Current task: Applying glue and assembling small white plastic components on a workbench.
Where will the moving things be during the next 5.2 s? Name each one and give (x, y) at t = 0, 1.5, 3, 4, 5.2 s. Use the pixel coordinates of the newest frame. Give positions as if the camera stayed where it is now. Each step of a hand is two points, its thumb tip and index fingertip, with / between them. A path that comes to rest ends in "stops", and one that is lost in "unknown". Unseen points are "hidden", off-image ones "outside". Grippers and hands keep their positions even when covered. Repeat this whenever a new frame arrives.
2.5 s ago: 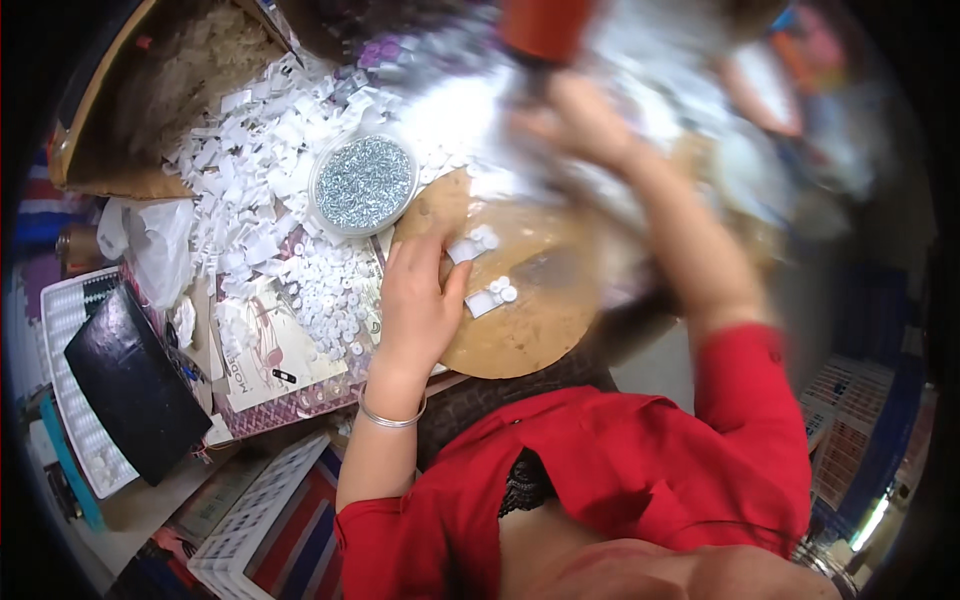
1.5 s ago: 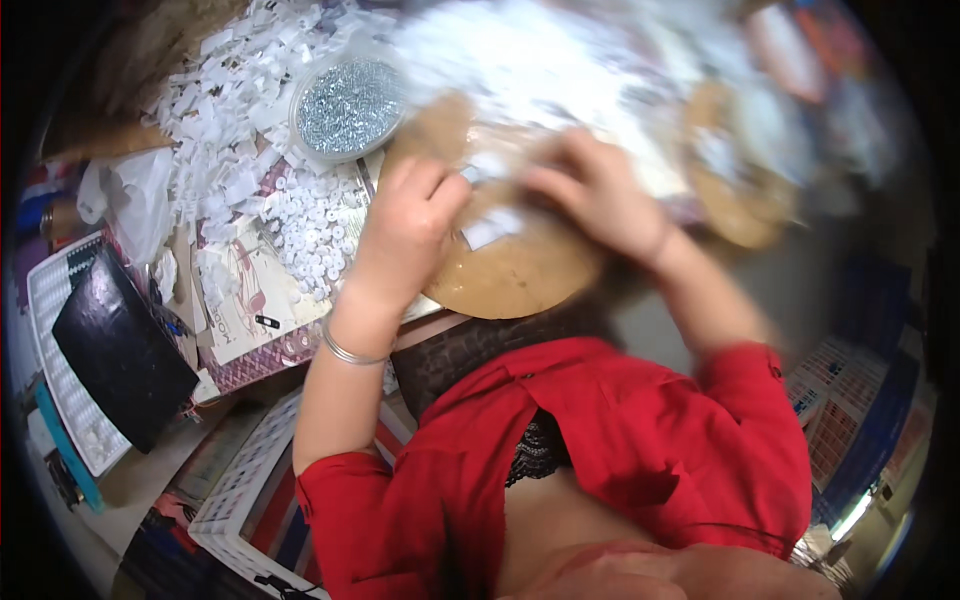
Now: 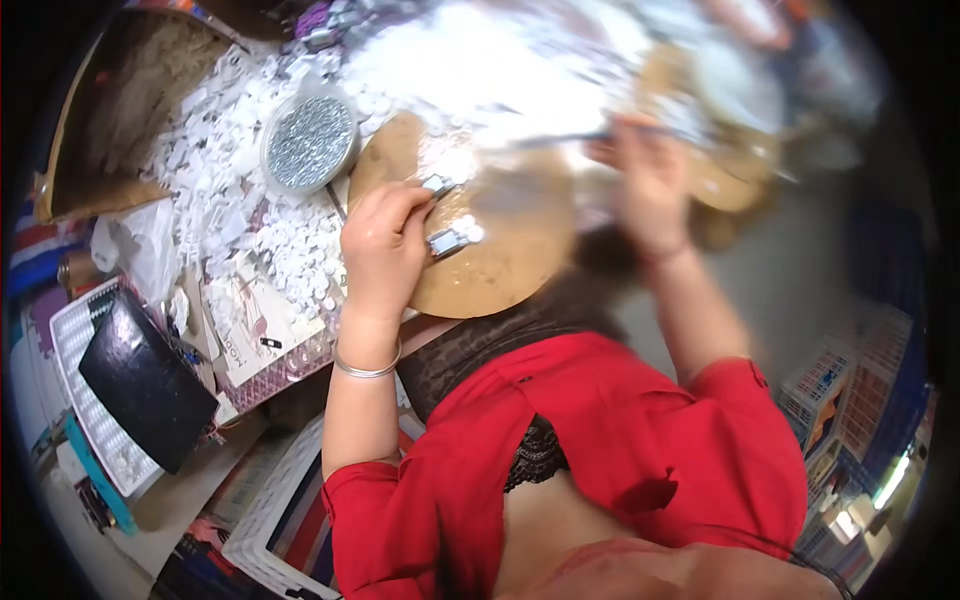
small white plastic assembly: (446, 180) (436, 190) (430, 184) hidden (423, 185)
small white plastic assembly: (454, 235) (454, 235) (454, 235) (454, 238) (431, 237)
thin metal tweezers: (578, 138) hidden hidden (433, 190) hidden
left hand: (422, 203)/(424, 195) (421, 227)/(399, 184) (423, 205)/(410, 181) (453, 254)/(437, 220) (269, 155)/(268, 155)
right hand: (617, 129)/(607, 117) (495, 111)/(485, 76) (604, 28)/(605, 22) (486, 233)/(461, 209) (310, 123)/(323, 114)

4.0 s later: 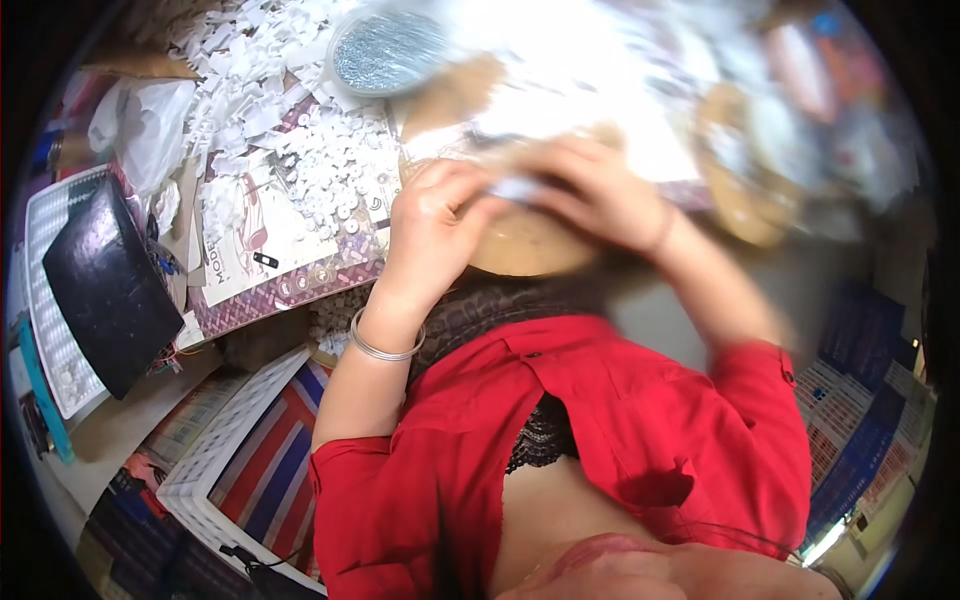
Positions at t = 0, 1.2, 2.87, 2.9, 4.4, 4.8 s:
red glue bottle: hidden hidden (615, 24) (610, 30) (721, 67) (674, 44)
left hand: (498, 207)/(493, 169) (342, 49)/(341, 49) (521, 179)/(504, 135) (519, 170)/(497, 121) (529, 171)/(510, 151) (514, 168)/(489, 118)
right hand: (537, 196)/(523, 165) (396, 33)/(409, 31) unknown

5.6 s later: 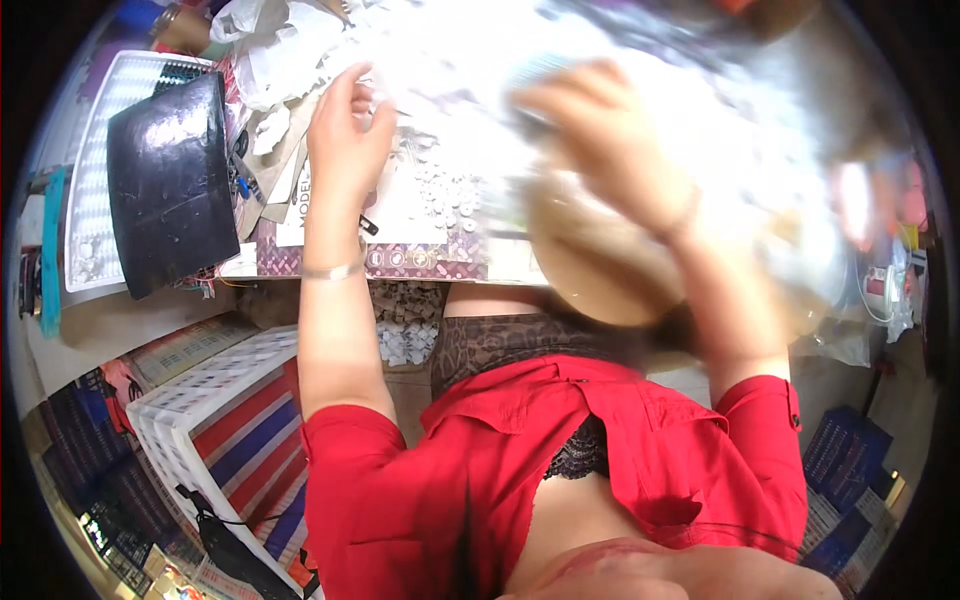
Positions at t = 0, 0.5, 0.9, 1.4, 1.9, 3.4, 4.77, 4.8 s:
left hand: (387, 103)/(371, 70) (552, 226)/(553, 211) (576, 202)/(566, 196) (591, 200)/(594, 173) (583, 202)/(580, 181) (612, 249)/(616, 227) (609, 206)/(609, 185) (609, 206)/(608, 186)
right hand: (559, 125)/(538, 98) (543, 103)/(538, 91) (654, 248)/(657, 260) (630, 173)/(632, 170) (628, 183)/(623, 189) (631, 273)/(626, 245) (648, 195)/(658, 186) (646, 194)/(656, 185)

